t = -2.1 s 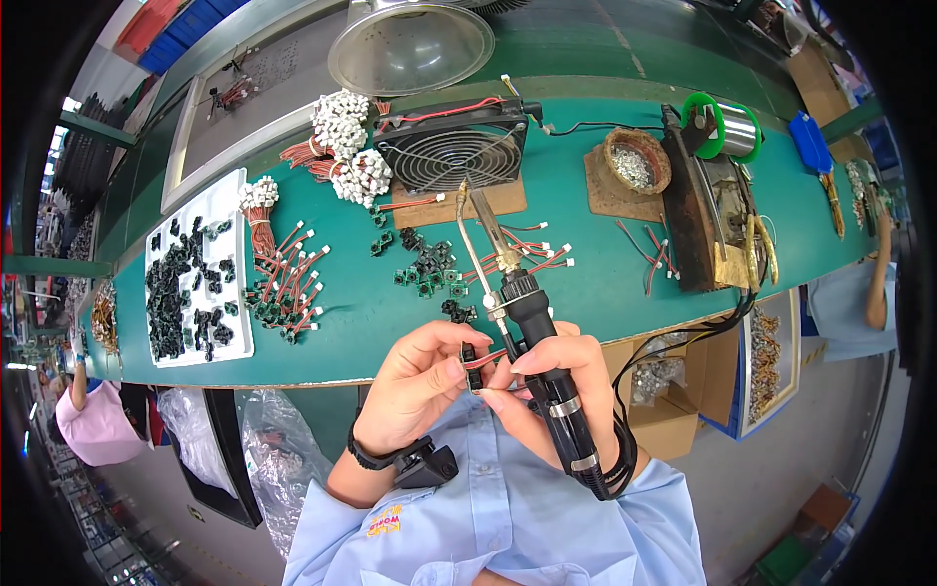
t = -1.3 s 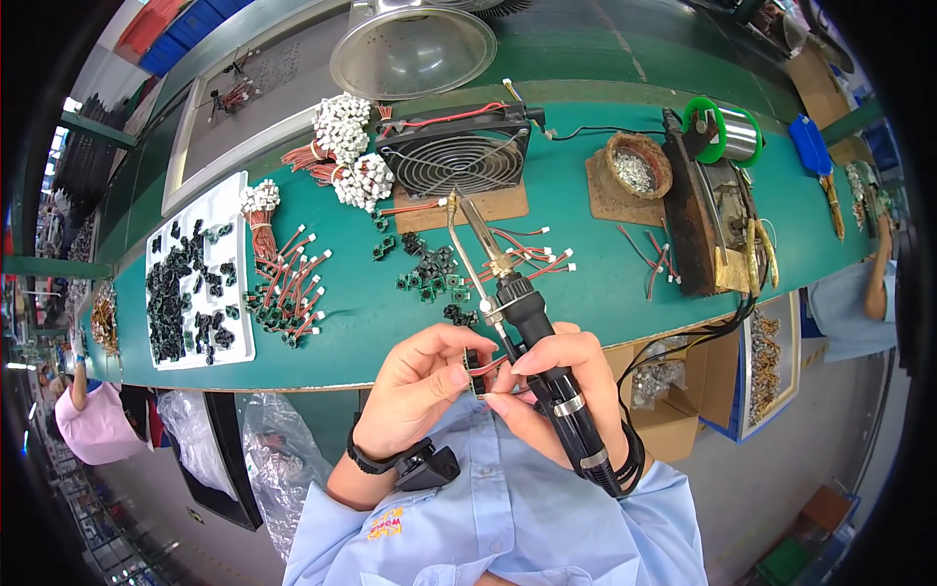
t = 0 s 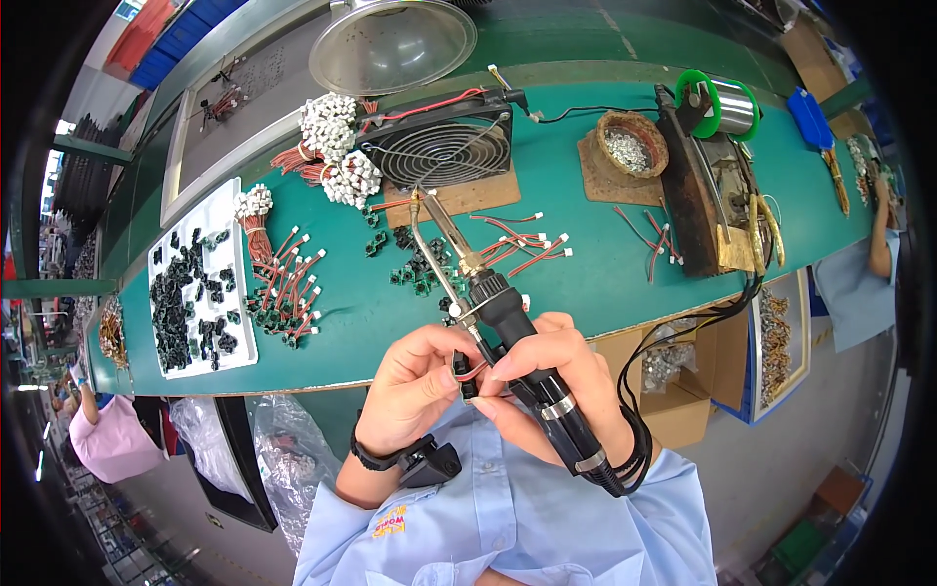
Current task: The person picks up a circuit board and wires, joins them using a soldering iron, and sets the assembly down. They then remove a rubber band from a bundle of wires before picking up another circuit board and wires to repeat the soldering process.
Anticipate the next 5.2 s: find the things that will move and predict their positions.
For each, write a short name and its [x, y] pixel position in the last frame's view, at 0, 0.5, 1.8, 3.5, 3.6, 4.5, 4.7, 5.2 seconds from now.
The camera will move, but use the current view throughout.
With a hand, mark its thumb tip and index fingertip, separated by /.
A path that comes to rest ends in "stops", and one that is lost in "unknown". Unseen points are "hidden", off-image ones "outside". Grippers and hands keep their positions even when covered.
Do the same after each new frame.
black soldering iron: [517, 327] [523, 323] [562, 420] hidden [565, 431] [661, 295] [662, 271] [567, 432]
small green circuit boards: [464, 375] [467, 377] [427, 332] [425, 339] [426, 339] [414, 348] [412, 359] [418, 339]
red and black wires with white plugs: [476, 371] [483, 373] [469, 304] [477, 307] [478, 308] [480, 330] [485, 346] [476, 309]
left hand: [443, 375]/[469, 350] [457, 381]/[466, 355] [430, 331]/[414, 325] [434, 341]/[413, 338] [433, 340]/[412, 338] [410, 346]/[406, 339] [400, 351]/[405, 347] [419, 338]/[407, 334]
right hand: [489, 398]/[498, 370] [497, 402]/[506, 367] [550, 457]/[558, 427] unknown

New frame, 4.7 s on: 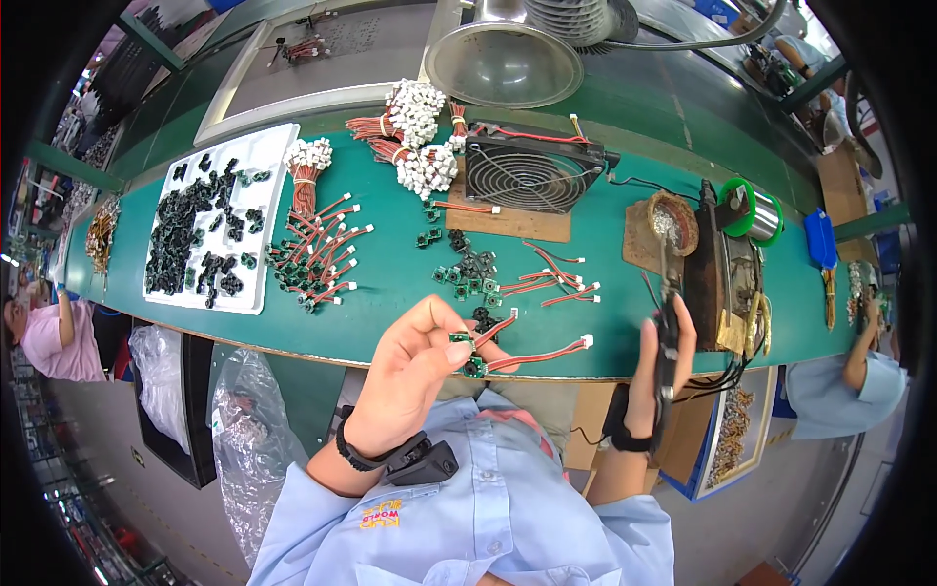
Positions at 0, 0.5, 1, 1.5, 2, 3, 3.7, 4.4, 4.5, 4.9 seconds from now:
black soldering iron: [668, 334] [570, 451] [565, 447] [666, 335] [615, 366] [633, 354] [618, 333] [614, 333] [617, 335] [623, 330]
small green circuit boards: [467, 352] [470, 336] [470, 337] [468, 354] [512, 415] [310, 294] hidden hidden hidden hidden
red and black wires with white plugs: [539, 356] [532, 323] [532, 324] [541, 359] [545, 441] [330, 289] hidden hidden hidden hidden
pale rubber band: [305, 180] [305, 180] [305, 180] [305, 180] [305, 180] [305, 180] [305, 180] [305, 180] [305, 180] [330, 203]
left hand: [462, 341]/[460, 340] [473, 335]/[460, 328] [473, 337]/[459, 329] [466, 344]/[461, 341] [502, 406]/[502, 390] [338, 299]/[327, 286] [388, 329]/[384, 326] [526, 307]/[542, 257] [538, 315]/[560, 263] [400, 212]/[388, 182]
right hand: [654, 331]/[674, 304] [551, 496]/[568, 459] [545, 493]/[563, 458] [649, 332]/[672, 310] [583, 412]/[628, 374] [614, 370]/[626, 353] [593, 344]/[604, 341] [578, 359]/[597, 353] [578, 361]/[598, 355] [589, 359]/[607, 354]

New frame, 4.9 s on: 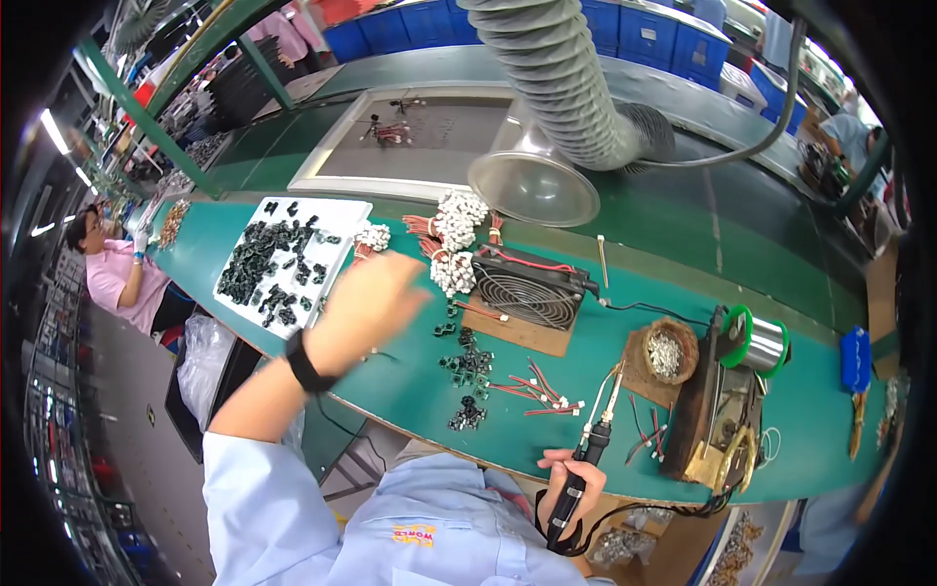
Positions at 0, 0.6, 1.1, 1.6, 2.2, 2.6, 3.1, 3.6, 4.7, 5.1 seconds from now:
black soldering iron: [594, 444] [599, 442] [572, 454] [515, 477] [518, 494] [522, 498] [522, 505] [584, 495] [592, 505] [570, 507]
bundle of red wires with white plugs: [369, 243] [358, 222] [453, 372] [454, 441] [445, 477] [471, 457] [489, 390] [521, 445] [472, 446] [432, 411]
pale rubber band: [368, 281] [399, 339] [437, 402] [451, 456] [467, 512] [479, 495] [474, 469] [514, 476] [513, 491] [485, 487]
left hand: [418, 303]/[414, 277] [364, 245]/[342, 243] [442, 431]/[464, 383] [477, 459]/[490, 447] [465, 475]/[460, 453] [460, 438]/[457, 426] [465, 404]/[460, 382] [505, 480]/[523, 444] [481, 481]/[488, 478] [449, 420]/[465, 432]
right hand: [555, 464]/[571, 462] [561, 458]/[576, 458] [516, 473]/[542, 479] [466, 479]/[476, 501] [445, 522]/[499, 522] [458, 518]/[511, 519] [462, 530]/[501, 538] [528, 502]/[568, 507] [535, 512]/[576, 521] [521, 520]/[557, 526]

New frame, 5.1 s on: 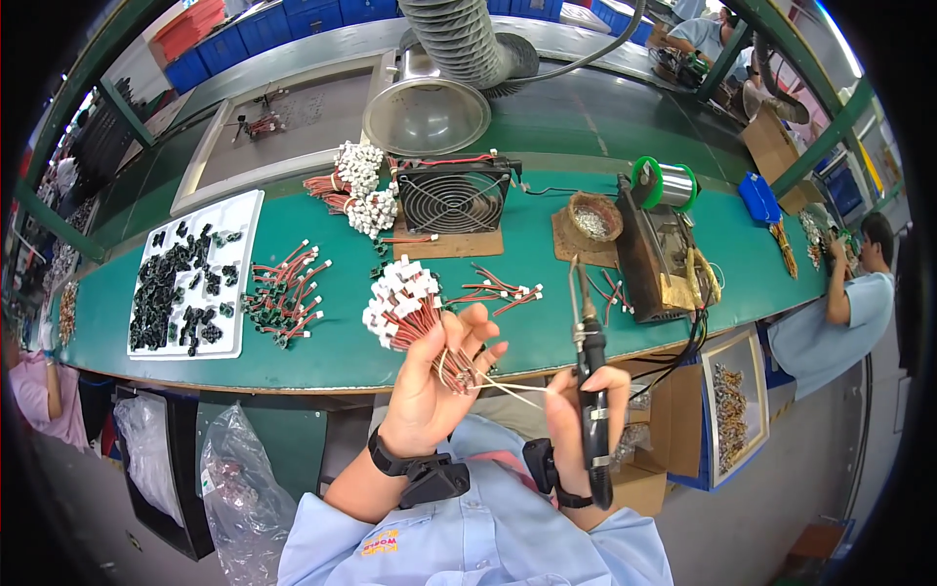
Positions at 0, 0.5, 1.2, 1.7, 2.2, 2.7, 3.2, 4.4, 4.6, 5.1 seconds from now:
black soldering iron: [591, 360] [684, 393] [711, 384] [745, 298] [750, 377] [691, 366] [564, 337] [549, 372] [557, 367] [540, 381]
bundle of red wires with white plugs: [417, 322] [465, 304] [510, 271] [507, 273] [515, 269] [527, 274] [513, 274] stops
pale rubber band: [501, 387] [647, 378] [647, 394] [691, 324] [716, 273] [716, 273] [716, 273] hidden hidden hidden
left hand: [438, 322]/[460, 328] [455, 320]/[438, 309] [495, 301]/[486, 255] [472, 311]/[484, 252] [487, 304]/[517, 264] [485, 316]/[518, 290] [465, 406]/[483, 372] [468, 403]/[468, 388] [480, 399]/[483, 389] [482, 418]/[493, 407]
right hand: [553, 401]/[590, 385] [641, 405]/[672, 409] [669, 395]/[694, 402] [744, 285]/[753, 283] [732, 377]/[738, 383] [660, 389]/[677, 392] [533, 363]/[546, 357] [523, 410]/[539, 394] [523, 408]/[543, 395] [524, 427]/[527, 402]

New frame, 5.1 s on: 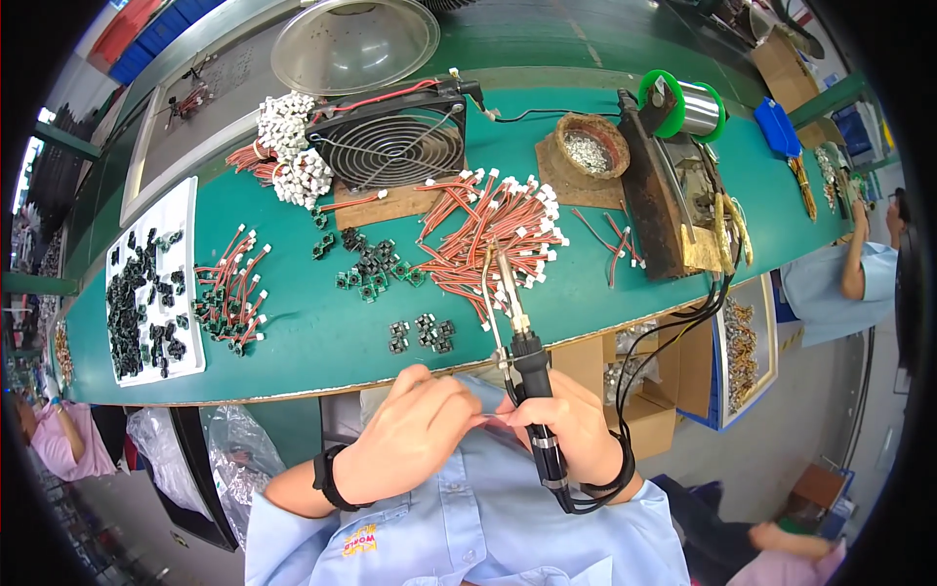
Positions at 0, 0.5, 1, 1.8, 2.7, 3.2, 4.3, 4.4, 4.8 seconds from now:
black soldering iron: [533, 374] [529, 393] [523, 371] [545, 314] [493, 339] stops
small green circuit boards: [398, 337] [398, 337] [398, 337] hidden [411, 420] [415, 421] [425, 418] stops
red and black wire with white plug: [493, 416] [497, 433] [490, 419] [507, 372] [444, 416] [437, 420] [442, 420] stops
left hand: [466, 419]/[476, 412] [459, 443]/[472, 435] [468, 426]/[477, 418] [400, 402]/[406, 373] [391, 414]/[418, 394] [395, 414]/[417, 394] [407, 412]/[422, 394] stops
right hand: [516, 426]/[516, 409] [530, 442]/[514, 428] [514, 429]/[508, 409] [499, 377]/[533, 355] [445, 419]/[475, 394] [440, 425]/[470, 401] [440, 423]/[477, 395] stops

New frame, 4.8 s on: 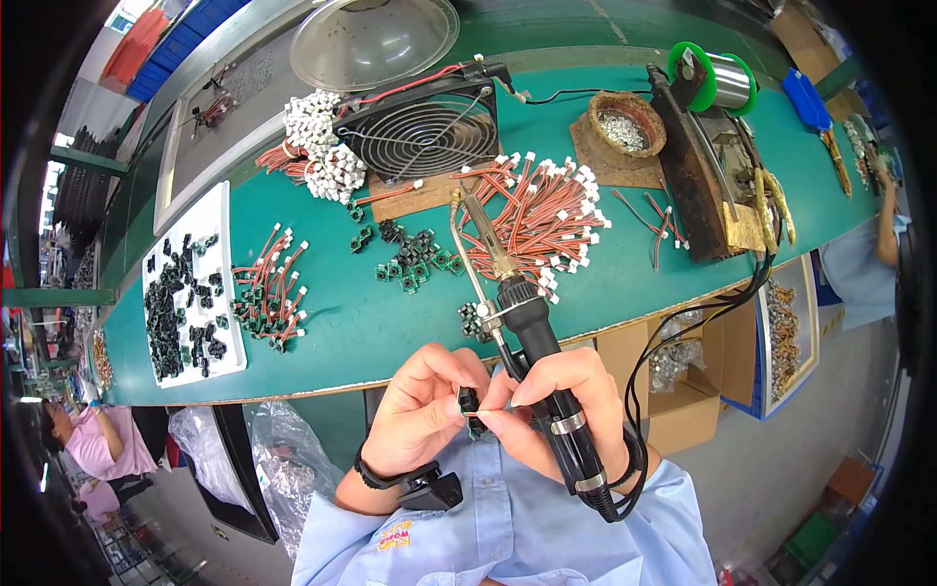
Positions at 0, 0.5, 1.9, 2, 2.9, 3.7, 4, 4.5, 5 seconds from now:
black soldering iron: [534, 328] [529, 330] [533, 328] [532, 327] [557, 309] [547, 419] [546, 420] [549, 424] hidden
small green circuit boards: [471, 410] [474, 413] [483, 414] [483, 413] [470, 401] [413, 341] stops
red and black wire with white plug: [489, 412] [497, 410] [507, 409] [506, 408] [503, 384] [460, 301] stops
left hand: [450, 407]/[460, 386] [456, 407]/[462, 385] [464, 414]/[464, 390] [465, 412]/[465, 389] [468, 402]/[454, 385] [432, 348]/[405, 341] [430, 348]/[410, 340] stops
right hand: [486, 416]/[525, 386] [488, 417]/[524, 384] [494, 421]/[531, 385] [495, 419]/[532, 383] [508, 392]/[527, 368] [534, 461]/[538, 433] stops

